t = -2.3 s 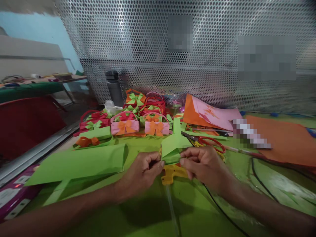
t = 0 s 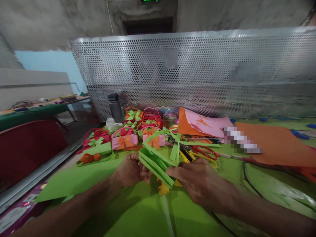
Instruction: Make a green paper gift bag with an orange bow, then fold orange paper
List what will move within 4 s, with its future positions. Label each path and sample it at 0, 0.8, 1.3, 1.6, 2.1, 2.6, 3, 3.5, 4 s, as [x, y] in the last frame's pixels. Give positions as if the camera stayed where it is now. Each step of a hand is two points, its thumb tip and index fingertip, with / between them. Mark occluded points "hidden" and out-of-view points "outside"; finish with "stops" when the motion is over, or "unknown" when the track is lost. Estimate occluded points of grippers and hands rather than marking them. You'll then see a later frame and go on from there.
green paper gift bag with handle: [157, 165] [165, 159] [158, 151] [158, 148] [155, 151] [153, 153] [152, 154] [153, 154] [157, 152]
left hand: [142, 160]/[138, 166] [165, 175]/[167, 168] [160, 156]/[155, 166] [164, 161]/[158, 172] [166, 167]/[160, 182] [169, 170]/[164, 182] [168, 171]/[163, 186] [168, 171]/[163, 190] [166, 175]/[161, 194]
right hand: [183, 178]/[167, 176] [185, 171]/[174, 172] [176, 159]/[177, 166] [169, 169]/[175, 178] [177, 171]/[180, 183] [179, 173]/[184, 179] [175, 169]/[178, 177] [177, 170]/[181, 181] [185, 180]/[177, 182]

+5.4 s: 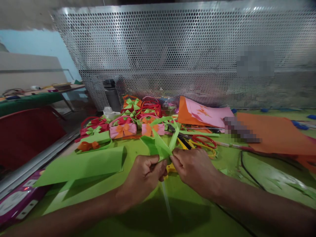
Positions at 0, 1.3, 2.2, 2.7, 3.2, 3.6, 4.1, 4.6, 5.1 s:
green paper gift bag with handle: [159, 145] [157, 145] [158, 146] [158, 146] [160, 147] [161, 147] [159, 135] [152, 143] [151, 144]
left hand: [167, 163]/[167, 179] [164, 162]/[161, 174] [166, 166]/[163, 179] [168, 164]/[164, 169] [164, 158]/[159, 173] [162, 157]/[163, 163] [139, 133]/[140, 135] [143, 150]/[140, 131] [146, 151]/[139, 126]
right hand: [175, 156]/[178, 164] [177, 163]/[176, 169] [181, 165]/[177, 169] [171, 167]/[172, 170] [173, 161]/[175, 165] [172, 162]/[174, 163] [176, 146]/[183, 154] [167, 150]/[173, 158] [168, 155]/[168, 155]

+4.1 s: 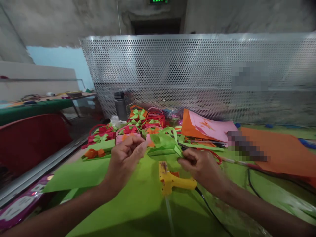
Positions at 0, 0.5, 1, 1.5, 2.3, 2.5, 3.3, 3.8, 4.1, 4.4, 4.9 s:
green paper gift bag with handle: [164, 146] [158, 154] [157, 154] [159, 164] [160, 176] [160, 176] [163, 178] [170, 166] [168, 170] [167, 172] [164, 171]
left hand: [147, 144]/[148, 146] [150, 161]/[147, 141] [153, 162]/[146, 136] [154, 171]/[152, 146] [156, 182]/[164, 157] [161, 179]/[165, 158] [167, 186]/[168, 160] [161, 168]/[160, 171] [169, 174]/[165, 184] [170, 176]/[168, 187] [166, 174]/[159, 186]
right hand: [181, 159]/[188, 167] [173, 162]/[178, 171] [173, 167]/[173, 168] [175, 166]/[174, 156] [168, 178]/[171, 179] [168, 185]/[172, 181] [176, 174]/[171, 174] [180, 162]/[178, 164] [174, 166]/[174, 169] [175, 172]/[173, 176] [172, 187]/[168, 178]

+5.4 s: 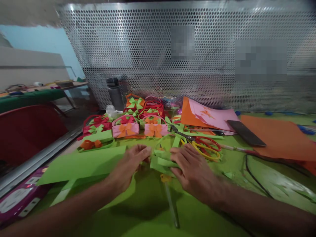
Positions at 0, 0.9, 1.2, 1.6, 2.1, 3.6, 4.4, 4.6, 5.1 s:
green paper gift bag with handle: [163, 161] [162, 154] [160, 152] [160, 154] [158, 156] [158, 161] [160, 161] [164, 152] [166, 142]
left hand: [152, 147]/[150, 153] [155, 150]/[154, 150] [155, 151]/[154, 148] [153, 151]/[153, 149] [154, 153]/[154, 150] [154, 154]/[160, 151] [159, 156]/[163, 151] [161, 146]/[163, 138] [168, 140]/[163, 138]
right hand: [173, 166]/[170, 163] [171, 164]/[174, 162] [175, 158]/[175, 160] [177, 150]/[177, 155] [178, 150]/[176, 149] [169, 165]/[168, 157] [171, 162]/[171, 168] [175, 145]/[175, 154] [179, 139]/[176, 144]

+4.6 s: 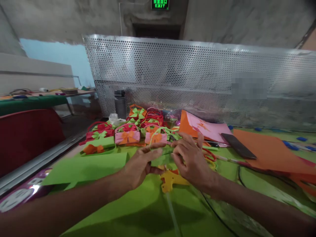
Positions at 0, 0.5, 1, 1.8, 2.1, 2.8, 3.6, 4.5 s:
green paper gift bag with handle: [165, 157] [167, 149] [167, 148] [165, 150] [164, 150] [167, 151] [166, 146] [161, 140]
left hand: [164, 151]/[164, 145] [169, 147]/[164, 145] [165, 145]/[163, 143] [163, 144]/[163, 143] [162, 144]/[163, 143] [166, 153]/[163, 143] [159, 143]/[158, 140] [153, 136]/[152, 130]
right hand: [175, 151]/[175, 159] [178, 146]/[176, 151] [175, 153]/[173, 158] [170, 157]/[168, 149] [170, 155]/[169, 148] [169, 155]/[168, 148] [178, 142]/[177, 136] [178, 143]/[175, 146]

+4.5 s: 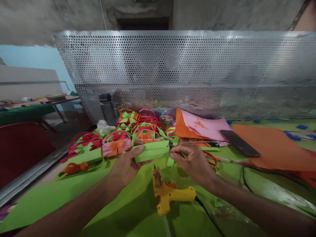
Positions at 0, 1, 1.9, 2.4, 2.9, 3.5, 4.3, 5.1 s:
green paper gift bag with handle: [153, 151] [162, 147] [162, 147] [162, 148] [162, 147] [162, 159] [160, 158] [160, 161]
left hand: [144, 147]/[142, 139] [144, 144]/[144, 146] [151, 155]/[148, 155] [148, 152]/[145, 156] [146, 149]/[143, 153] [160, 165]/[159, 147] [160, 165]/[161, 146] [163, 169]/[161, 148]
right hand: [172, 153]/[170, 157] [176, 144]/[179, 151] [174, 144]/[179, 152] [175, 145]/[181, 153] [176, 145]/[183, 155] [170, 155]/[175, 166] [168, 161]/[172, 173] [168, 167]/[168, 174]

